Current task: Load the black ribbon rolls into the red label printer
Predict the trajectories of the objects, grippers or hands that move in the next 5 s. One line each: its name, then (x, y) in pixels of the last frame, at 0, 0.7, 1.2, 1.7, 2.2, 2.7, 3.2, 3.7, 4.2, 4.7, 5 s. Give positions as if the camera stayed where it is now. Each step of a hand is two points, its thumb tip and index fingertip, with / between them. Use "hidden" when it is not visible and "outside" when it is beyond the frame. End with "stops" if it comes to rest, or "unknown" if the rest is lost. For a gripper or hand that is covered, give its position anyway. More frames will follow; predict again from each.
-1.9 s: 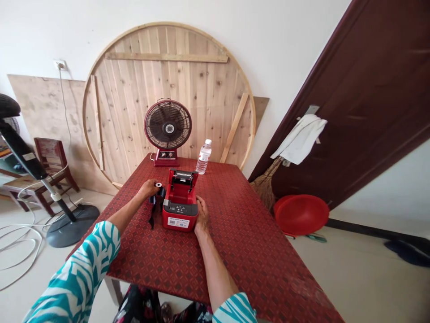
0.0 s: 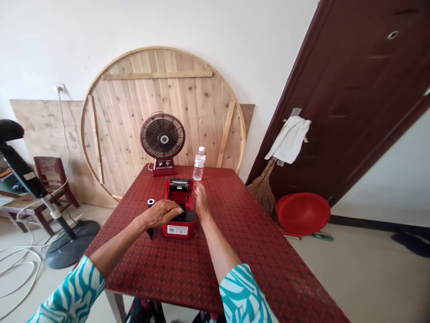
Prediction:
left hand: (182, 211)/(185, 216) (165, 212)/(168, 203) (167, 217)/(168, 206) (160, 209)/(160, 203) (167, 208)/(162, 205) (168, 210)/(161, 210) (168, 211)/(161, 211) (169, 211)/(162, 212) (169, 211)/(163, 210) (167, 200)/(169, 199) (172, 197)/(174, 196)

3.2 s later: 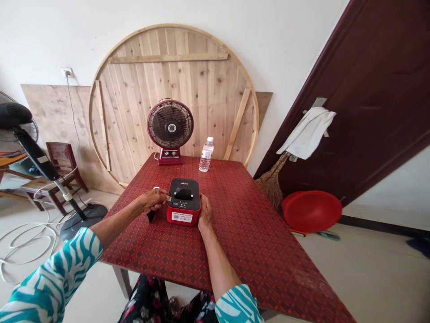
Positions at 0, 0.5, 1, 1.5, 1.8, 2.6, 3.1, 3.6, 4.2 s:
black ribbon roll with white core: hidden hidden (184, 189) (184, 189) (185, 189) (186, 191) (187, 189) (157, 173) hidden
left hand: (173, 198)/(166, 198) (174, 198)/(166, 198) (174, 198)/(168, 197) (172, 188)/(174, 187) (177, 185)/(180, 184) (184, 196)/(187, 198) (183, 194)/(187, 191) (157, 175)/(159, 170) unknown

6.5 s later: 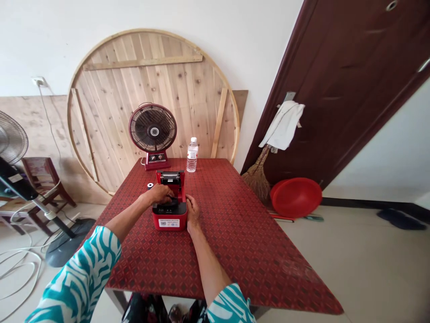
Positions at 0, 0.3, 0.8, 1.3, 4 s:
left hand: (169, 200)/(175, 201) (167, 200)/(171, 203) (166, 208)/(169, 206) (156, 208)/(160, 199) (164, 194)/(167, 193)
right hand: (186, 200)/(183, 195) (189, 193)/(186, 190) (192, 184)/(184, 184) (193, 198)/(185, 198) (191, 201)/(186, 196)

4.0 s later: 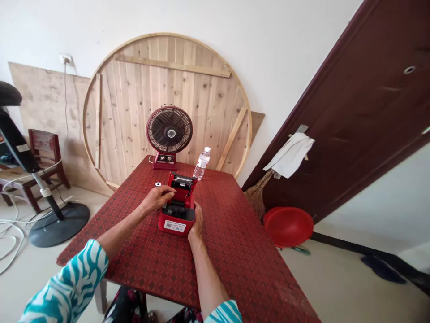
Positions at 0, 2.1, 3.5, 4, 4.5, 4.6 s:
black ribbon roll with white core: (158, 186) hidden (173, 200) hidden hidden hidden
right hand: (197, 208)/(192, 202) (196, 206)/(191, 202) (193, 203)/(189, 198) (200, 185)/(196, 179) (201, 199)/(191, 199) (201, 201)/(190, 200)

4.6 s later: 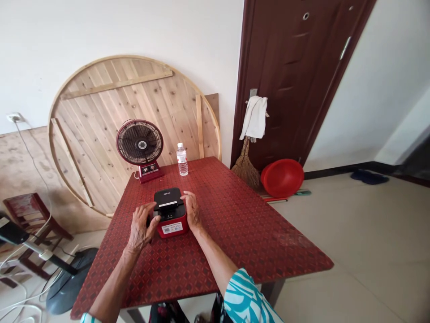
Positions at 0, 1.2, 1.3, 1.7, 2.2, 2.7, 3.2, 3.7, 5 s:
black ribbon roll with white core: hidden hidden hidden hidden hidden (169, 204) (168, 203) (168, 203) (148, 202)
left hand: (159, 217)/(158, 206) (146, 207)/(147, 203) (147, 206)/(145, 204) (157, 212)/(153, 214) (158, 214)/(152, 217) (157, 215)/(153, 214) (163, 206)/(171, 204) (165, 208)/(173, 204) (148, 204)/(146, 200)

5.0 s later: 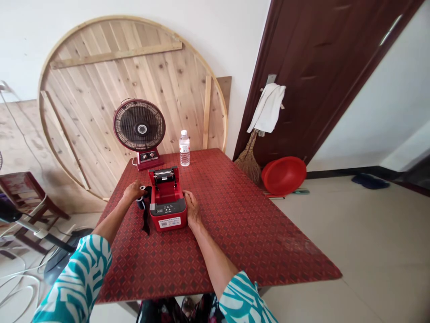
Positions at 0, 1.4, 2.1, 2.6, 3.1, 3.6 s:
black ribbon roll with white core: (140, 203) (158, 191) (167, 198) (168, 203) (168, 203) hidden
left hand: (145, 193)/(142, 188) (156, 196)/(157, 186) (167, 199)/(172, 197) (158, 203)/(166, 203) (159, 207)/(162, 203) (162, 221)/(156, 197)
right hand: (186, 194)/(181, 192) (185, 194)/(180, 192) (185, 194)/(180, 192) (187, 181)/(183, 179) (186, 178)/(178, 180) (189, 192)/(180, 193)

